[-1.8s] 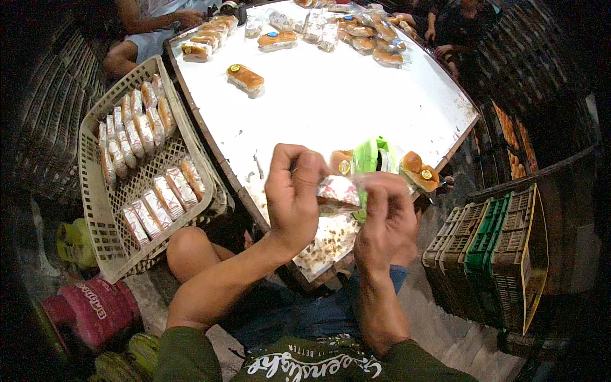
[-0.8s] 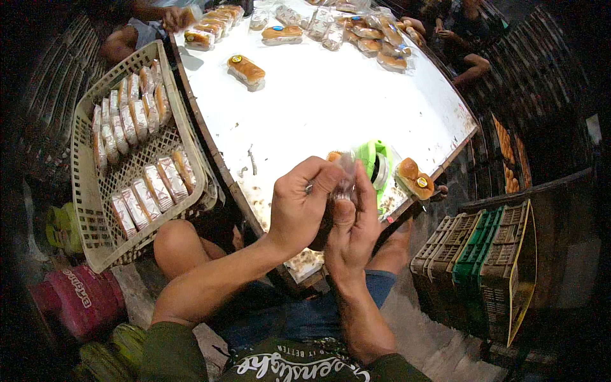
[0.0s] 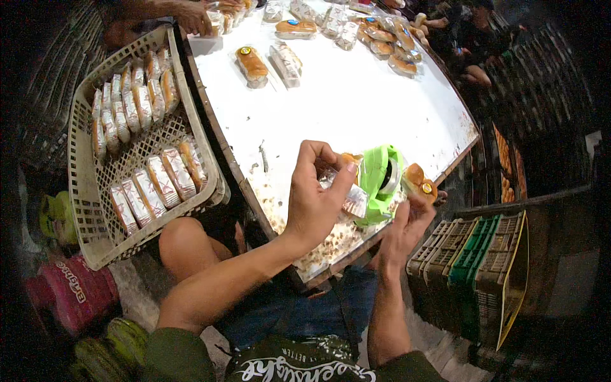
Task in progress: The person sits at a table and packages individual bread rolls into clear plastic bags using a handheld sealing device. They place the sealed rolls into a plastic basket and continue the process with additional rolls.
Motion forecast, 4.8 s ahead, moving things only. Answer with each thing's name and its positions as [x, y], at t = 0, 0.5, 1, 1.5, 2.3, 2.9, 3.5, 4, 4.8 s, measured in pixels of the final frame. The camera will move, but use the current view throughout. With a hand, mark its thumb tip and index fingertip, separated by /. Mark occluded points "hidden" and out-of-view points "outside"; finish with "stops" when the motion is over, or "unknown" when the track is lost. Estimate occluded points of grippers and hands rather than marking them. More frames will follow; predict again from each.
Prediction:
bagged bread roll with yellow sticker: [346, 198] [340, 195] [328, 185] [319, 177] [328, 169] stops
bagged bread roll with yellow sticker: [252, 66] [252, 66] [252, 66] [252, 66] [291, 112] [375, 217] [356, 228] [357, 203] [356, 216]
left hand: [353, 168]/[337, 158] [340, 156]/[327, 151] [352, 182]/[340, 180] [339, 150]/[310, 135] [292, 127]/[279, 87] [385, 186]/[376, 174] [344, 144]/[348, 152] [370, 181]/[353, 154] [386, 182]/[363, 183]
right hand: [395, 197]/[405, 194] [383, 215]/[377, 222] [358, 193]/[366, 182] [351, 182]/[361, 169] [315, 109]/[321, 91] [410, 202]/[410, 200] [433, 191]/[427, 179] [429, 183]/[421, 176] [377, 196]/[383, 191]

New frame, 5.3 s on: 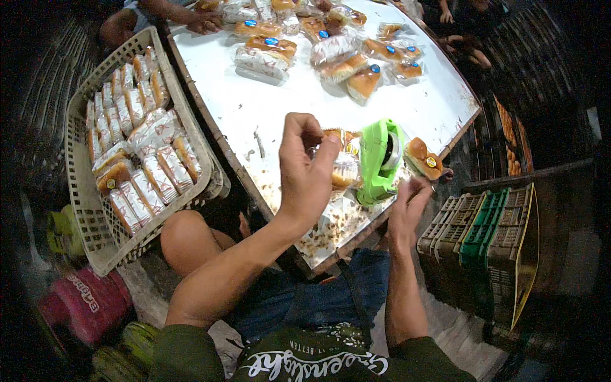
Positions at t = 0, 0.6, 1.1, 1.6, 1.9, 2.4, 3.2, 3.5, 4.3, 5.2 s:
bagged bread roll with yellow sticker: [334, 143] [334, 143] [334, 143] [334, 143] [334, 143] [334, 143] [325, 170] [236, 119] hidden hidden
bagged bread roll with yellow sticker: [352, 145] [352, 145] [352, 145] [352, 145] [352, 145] [352, 145] [352, 145] [352, 145] [255, 114] [593, 198]
bagged bread roll with yellow sticker: [342, 172] [356, 171] [324, 189] [346, 179] [244, 114] [110, 229] [110, 225] hidden hidden hidden
yellow-rimmed plastic crate: [513, 254] [513, 254] [513, 254] [513, 254] [513, 254] [513, 254] [513, 254] [513, 254] [530, 255] [526, 228]
left hand: [340, 143]/[326, 138] [342, 139]/[334, 135] [363, 159]/[354, 148] [384, 168]/[375, 149] [283, 121]/[233, 76] [107, 185]/[91, 188] [350, 161]/[340, 137] [236, 71]/[234, 73] [237, 137]/[246, 94] unknown
right hand: [405, 183]/[410, 179] [385, 193]/[375, 194] [392, 172]/[396, 153] [389, 159]/[397, 147] [315, 152]/[313, 133] [364, 151]/[373, 127] [492, 276]/[491, 273] [464, 296]/[463, 296] [522, 287]/[504, 286] [497, 294]/[504, 289]

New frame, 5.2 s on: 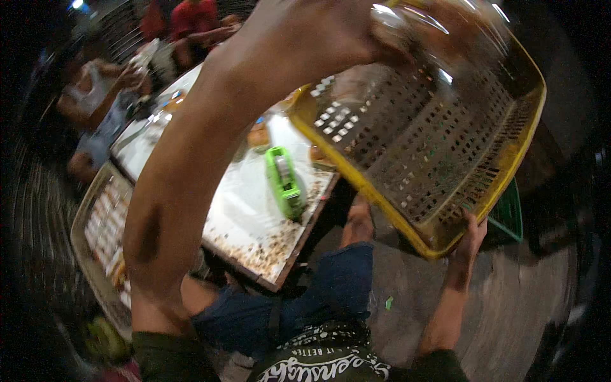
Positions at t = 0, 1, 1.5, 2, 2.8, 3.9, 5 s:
bagged bread roll with yellow sticker: [449, 38] [126, 267] [126, 267] [126, 267] [126, 267] [126, 267] hidden
yellow-rimmed plastic crate: [420, 134] [108, 252] [105, 243] stops
green plastic crate: [506, 210] [506, 210] [506, 210] [506, 210] [506, 210] [225, 207] [80, 269]
left hand: [386, 50]/outside [102, 358]/[98, 345] [61, 322]/[54, 311] [218, 204]/[210, 187] [255, 241]/[243, 229] [256, 191]/[246, 189] [252, 209]/[240, 201]
right hand: [464, 209]/[475, 199] [121, 216]/[126, 213] [313, 139]/[323, 131] [362, 278]/[371, 270] [323, 187]/[319, 168] [245, 233]/[245, 214] [136, 289]/[129, 265]

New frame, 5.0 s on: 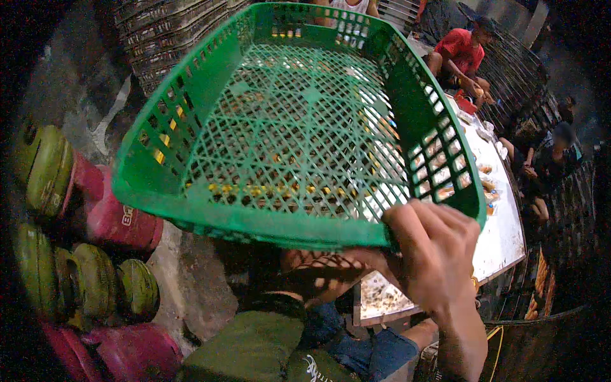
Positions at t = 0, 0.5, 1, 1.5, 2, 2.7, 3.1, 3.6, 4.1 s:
green plastic crate: [301, 129] [295, 91] [270, 92] [269, 75] [282, 87] [286, 105] stops
bagged bread roll with blue sticker: [457, 211] [457, 211] [457, 211] [457, 211] [457, 211] [457, 211] [457, 213] [423, 254] [443, 268]
left hand: [420, 257]/[413, 237] [431, 244]/[423, 224] [429, 214]/[420, 197] [433, 210]/[421, 196] [432, 210]/[419, 195] [432, 221]/[422, 208] [431, 219]/[421, 207] [429, 215]/[422, 219] [442, 228]/[438, 234]
right hand: [362, 250]/[393, 226] [262, 111]/[262, 95] [286, 172]/[285, 165] [293, 120]/[294, 123] [302, 142]/[300, 141] [483, 226]/[491, 233] [459, 208]/[467, 225] [432, 248]/[434, 245] [465, 269]/[465, 266]

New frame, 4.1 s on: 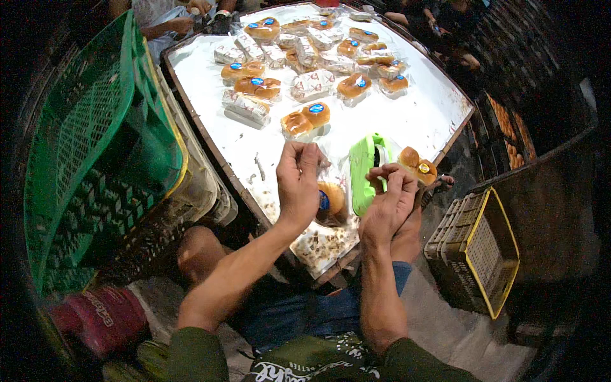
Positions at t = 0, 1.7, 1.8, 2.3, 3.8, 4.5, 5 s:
bagged bread roll with blue sticker: [327, 202] [330, 202] [342, 209] [332, 205] [323, 201] [328, 176] [341, 160]
left hand: [315, 145]/[319, 154] [304, 146]/[310, 154] [331, 149]/[332, 154] [342, 165]/[339, 163] [320, 168]/[310, 153] [313, 152]/[297, 143] [306, 146]/[302, 152]
right hand: [382, 173]/[381, 169] [370, 165]/[368, 164] [381, 166]/[373, 163] [340, 176]/[348, 150] [342, 203]/[337, 210] [339, 185]/[334, 181] [319, 101]/[343, 113]

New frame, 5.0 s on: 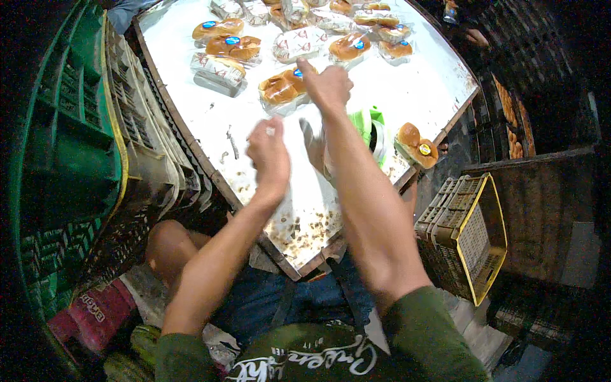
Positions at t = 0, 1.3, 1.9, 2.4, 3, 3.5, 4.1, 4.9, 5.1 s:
bagged bread roll with blue sticker: [285, 88] [334, 224] [317, 222] [334, 212] [314, 198] [330, 221] [309, 152] [329, 147] [337, 144]
bagged bread roll with blue sticker: [349, 48] [349, 48] [349, 48] [349, 48] [349, 48] [349, 48] [349, 48] [318, 182] [340, 197]
left hand: [280, 118]/[277, 123] [315, 155]/[312, 160] [331, 167]/[324, 153] [347, 179]/[330, 166] [303, 155]/[287, 151] [328, 180]/[318, 175] [309, 126]/[284, 111] [295, 127]/[292, 123] [334, 171]/[321, 166]
right hand: [298, 63]/[327, 77] [391, 186]/[388, 181] [335, 183]/[344, 161] [352, 187]/[361, 178] [371, 187]/[369, 193] [333, 183]/[334, 159] [328, 65]/[347, 55] [350, 166]/[364, 144] [360, 196]/[366, 191]

